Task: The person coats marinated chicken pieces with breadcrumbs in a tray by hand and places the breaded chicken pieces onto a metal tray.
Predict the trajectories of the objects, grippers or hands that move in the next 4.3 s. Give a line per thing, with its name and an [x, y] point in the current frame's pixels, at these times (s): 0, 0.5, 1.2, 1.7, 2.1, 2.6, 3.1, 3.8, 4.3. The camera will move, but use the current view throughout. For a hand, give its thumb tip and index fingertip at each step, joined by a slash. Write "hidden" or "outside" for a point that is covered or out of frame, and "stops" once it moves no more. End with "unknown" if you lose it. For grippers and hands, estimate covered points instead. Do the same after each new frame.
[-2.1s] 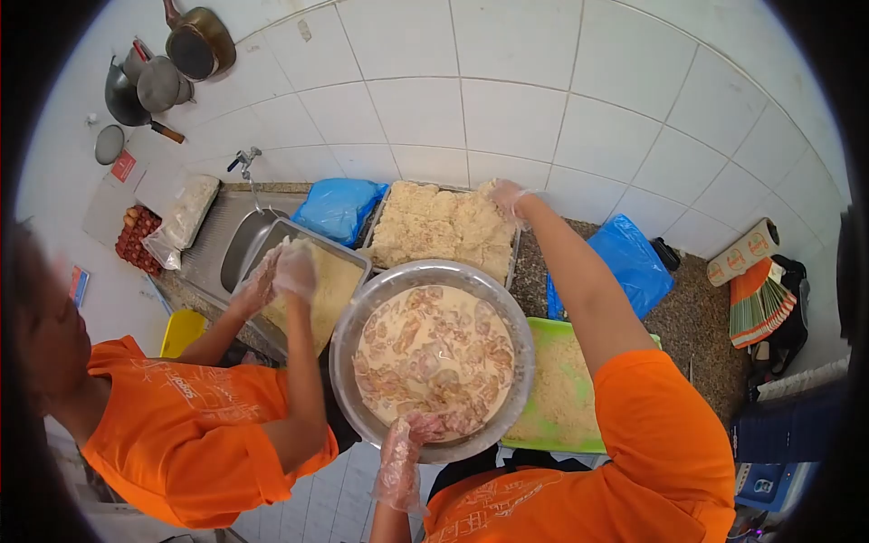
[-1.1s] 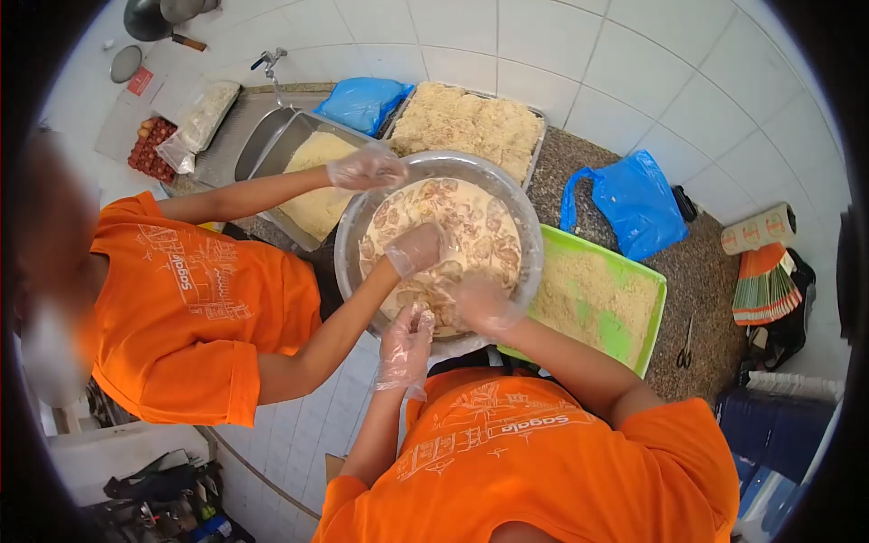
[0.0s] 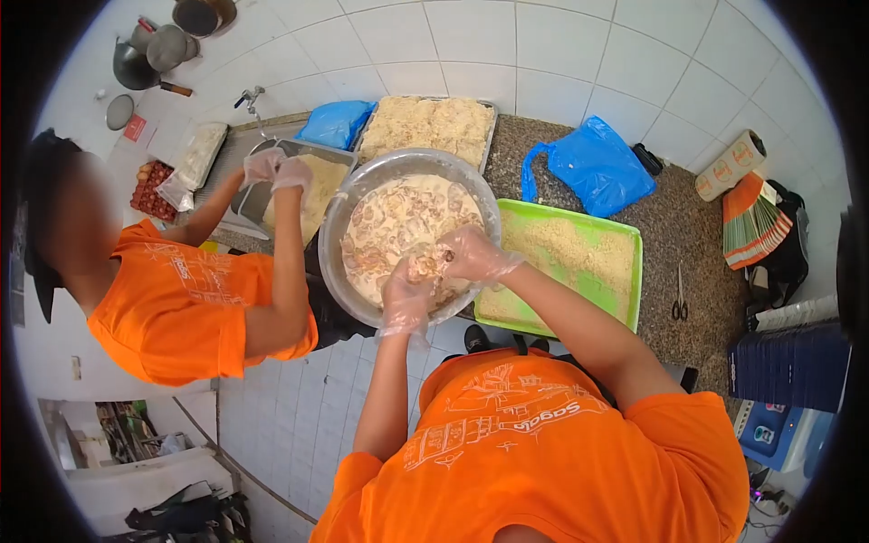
chicken piece: [426, 263] [442, 271] [453, 246] [570, 251] [573, 252] [563, 246] [583, 262] [588, 259] [600, 262]
left hand: [429, 271]/[414, 251] [444, 282]/[444, 266] [445, 252]/[438, 226] [536, 290]/[518, 252] [544, 264]/[544, 252] [550, 226]/[545, 214] [574, 229]/[572, 208] [577, 217]/[563, 187] [601, 231]/[595, 202]
right hand: [444, 261]/[448, 254] [458, 263]/[457, 249] [471, 245]/[459, 232] [602, 290]/[616, 270] [573, 272]/[596, 250] [579, 236]/[585, 232] [606, 257]/[602, 247] [609, 265]/[613, 253] [618, 262]/[618, 257]

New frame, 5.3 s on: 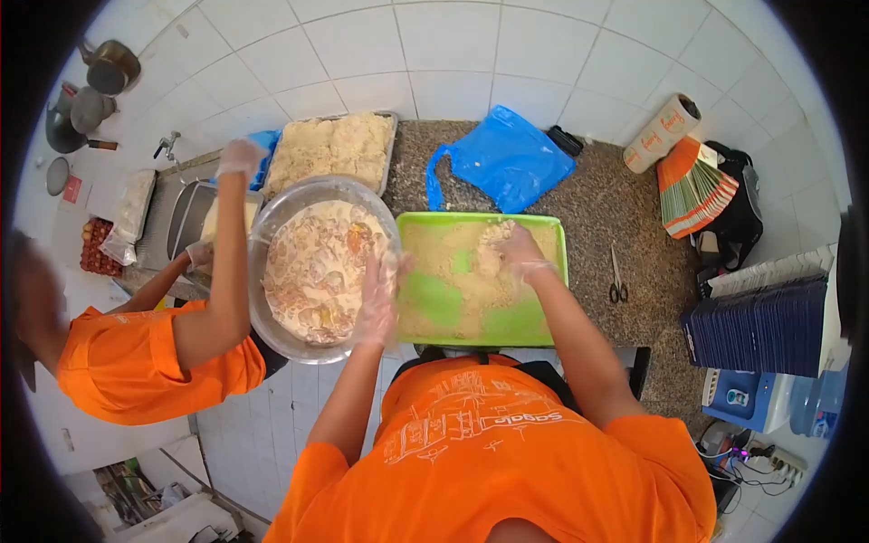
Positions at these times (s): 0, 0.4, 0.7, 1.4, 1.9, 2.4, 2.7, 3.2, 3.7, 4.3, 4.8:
chicken piece: [494, 248] [406, 153] [360, 145] [348, 130] [348, 134] hidden hidden hidden hidden hidden hidden
chicken piece: hidden hidden hidden hidden hidden hidden [326, 265] [328, 261] [446, 250] [482, 275] [478, 250]
left hand: [394, 256]/[394, 244] [330, 305]/[325, 293] [305, 320]/[292, 304] [302, 311]/[292, 299] [290, 308]/[291, 298] [306, 268]/[297, 267] [320, 261]/[315, 263] [322, 262]/[325, 253] [449, 238]/[457, 234] [482, 319]/[474, 305] [460, 231]/[460, 223]
right hand: [492, 239]/[492, 229] [404, 140]/[404, 133] [357, 140]/[361, 138] [337, 167]/[326, 147] [325, 183]/[310, 175] [345, 247]/[347, 238] [341, 255]/[342, 248] [401, 249]/[401, 241] [490, 253]/[480, 240] [484, 325]/[494, 301] [490, 241]/[501, 225]

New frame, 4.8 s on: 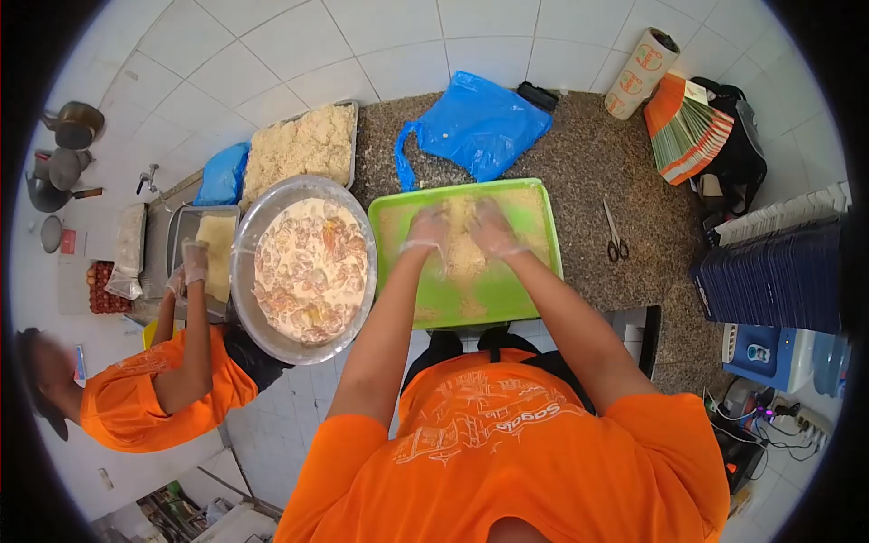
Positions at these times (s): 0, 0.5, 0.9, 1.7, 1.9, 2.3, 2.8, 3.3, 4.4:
chicken piece: [460, 224] [483, 241] [478, 244] [471, 214] [471, 214] [480, 210] [457, 226] [456, 239] [428, 219]
left hand: [439, 208]/[438, 198] [451, 220]/[443, 200] [473, 215]/[466, 193] [462, 269]/[465, 253] [453, 257]/[454, 246] [458, 205]/[453, 195] [447, 215]/[436, 197] [479, 237]/[458, 207] [317, 284]/[323, 270]
right hand: [468, 213]/[479, 195] [509, 212]/[499, 208] [472, 259]/[481, 248] [466, 276]/[476, 246] [489, 261]/[502, 228] [490, 220]/[499, 202] [518, 246]/[515, 224] [513, 263]/[511, 256] [427, 204]/[423, 192]

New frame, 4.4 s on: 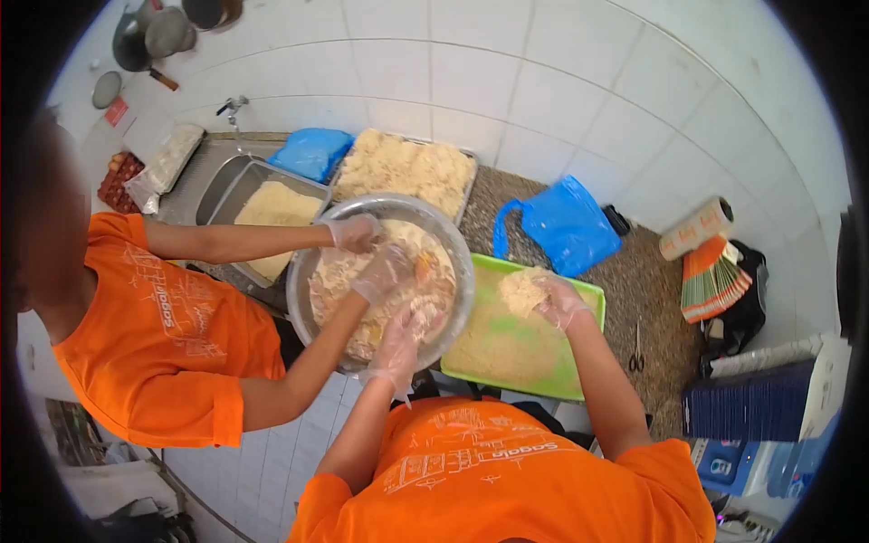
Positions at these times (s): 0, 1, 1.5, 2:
chicken piece: [523, 291] [351, 168] [353, 182] hidden
left hand: [427, 308]/[429, 298] [399, 326]/[399, 313] [394, 261]/[394, 260] [370, 298]/[371, 287]
right hand: [529, 279]/[525, 267] [351, 158]/[355, 145] [334, 169]/[341, 150] [326, 166]/[308, 168]

